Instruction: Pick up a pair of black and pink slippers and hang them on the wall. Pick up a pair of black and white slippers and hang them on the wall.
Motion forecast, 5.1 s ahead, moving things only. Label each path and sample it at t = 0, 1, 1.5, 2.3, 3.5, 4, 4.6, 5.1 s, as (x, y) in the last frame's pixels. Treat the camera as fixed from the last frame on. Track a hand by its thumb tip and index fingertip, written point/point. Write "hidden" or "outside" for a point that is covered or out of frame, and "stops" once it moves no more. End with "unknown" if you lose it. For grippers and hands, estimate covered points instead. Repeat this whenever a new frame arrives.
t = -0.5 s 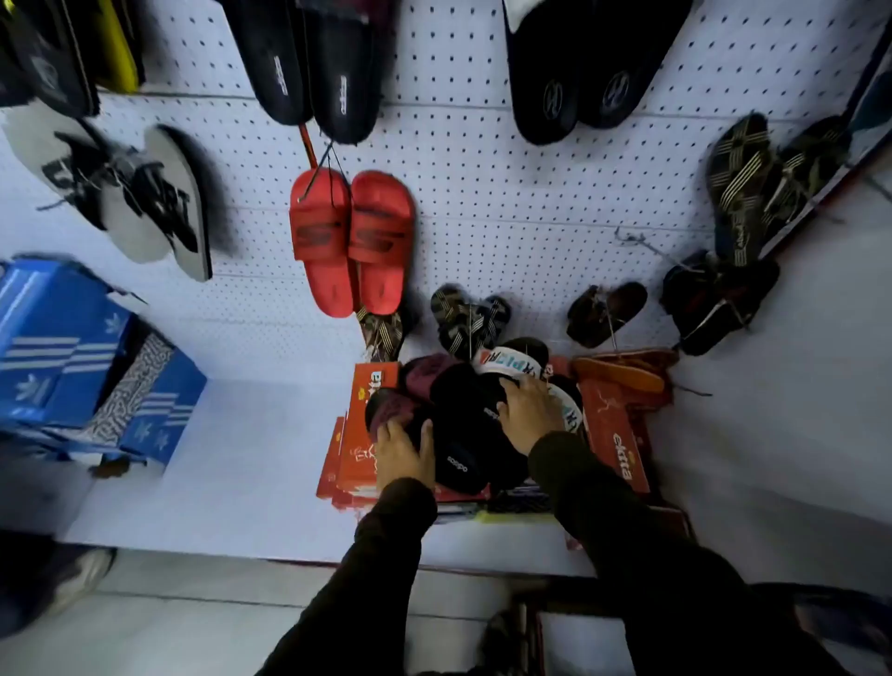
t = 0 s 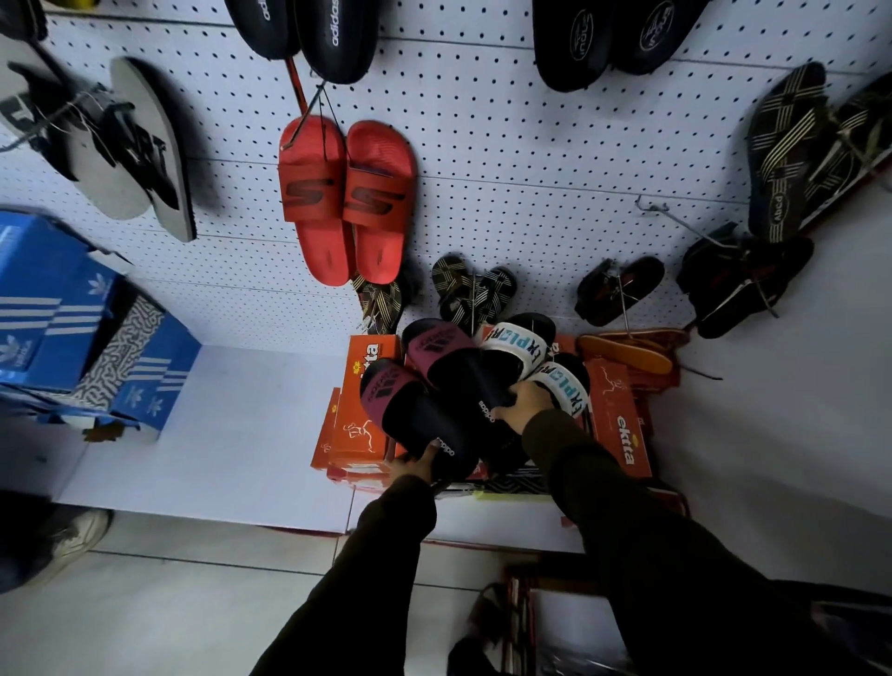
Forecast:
pair of black and pink slippers: (439, 394) (343, 174) outside outside outside stops
pair of black and white slippers: (537, 383) (537, 383) (537, 383) (537, 383) (523, 389) (529, 398) (535, 312) (620, 88)
left hand: (442, 441)/(418, 447) (287, 269)/(257, 249) outside (168, 20)/(147, 4) (475, 403)/(450, 385) (475, 419)/(468, 417) (455, 375)/(445, 359) (486, 233)/(462, 203)
right hand: (491, 413)/(503, 402) (413, 278)/(428, 243) outside (327, 74)/(352, 48) (516, 443)/(535, 436) (530, 453)/(539, 445) (554, 395)/(571, 358) (637, 240)/(679, 186)

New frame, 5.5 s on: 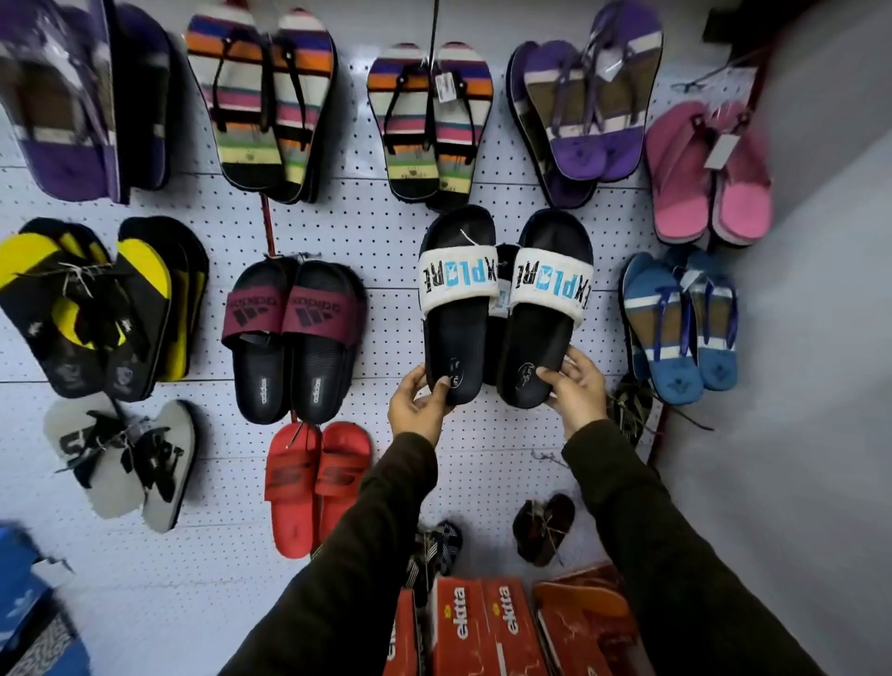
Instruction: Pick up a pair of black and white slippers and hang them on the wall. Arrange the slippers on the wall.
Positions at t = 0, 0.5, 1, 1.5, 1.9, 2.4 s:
pair of black and white slippers: (503, 307) (492, 337) (491, 325) (483, 325) (480, 322) (466, 322)
left hand: (445, 383)/(428, 370) (455, 394)/(440, 387) (480, 345)/(465, 311) (486, 354)/(471, 313) (415, 349)/(405, 307) (267, 347)/(251, 312)
right hand: (539, 377)/(555, 349) (527, 387)/(538, 365) (520, 353)/(543, 303) (511, 362)/(518, 307) (451, 346)/(466, 307) (301, 360)/(298, 312)

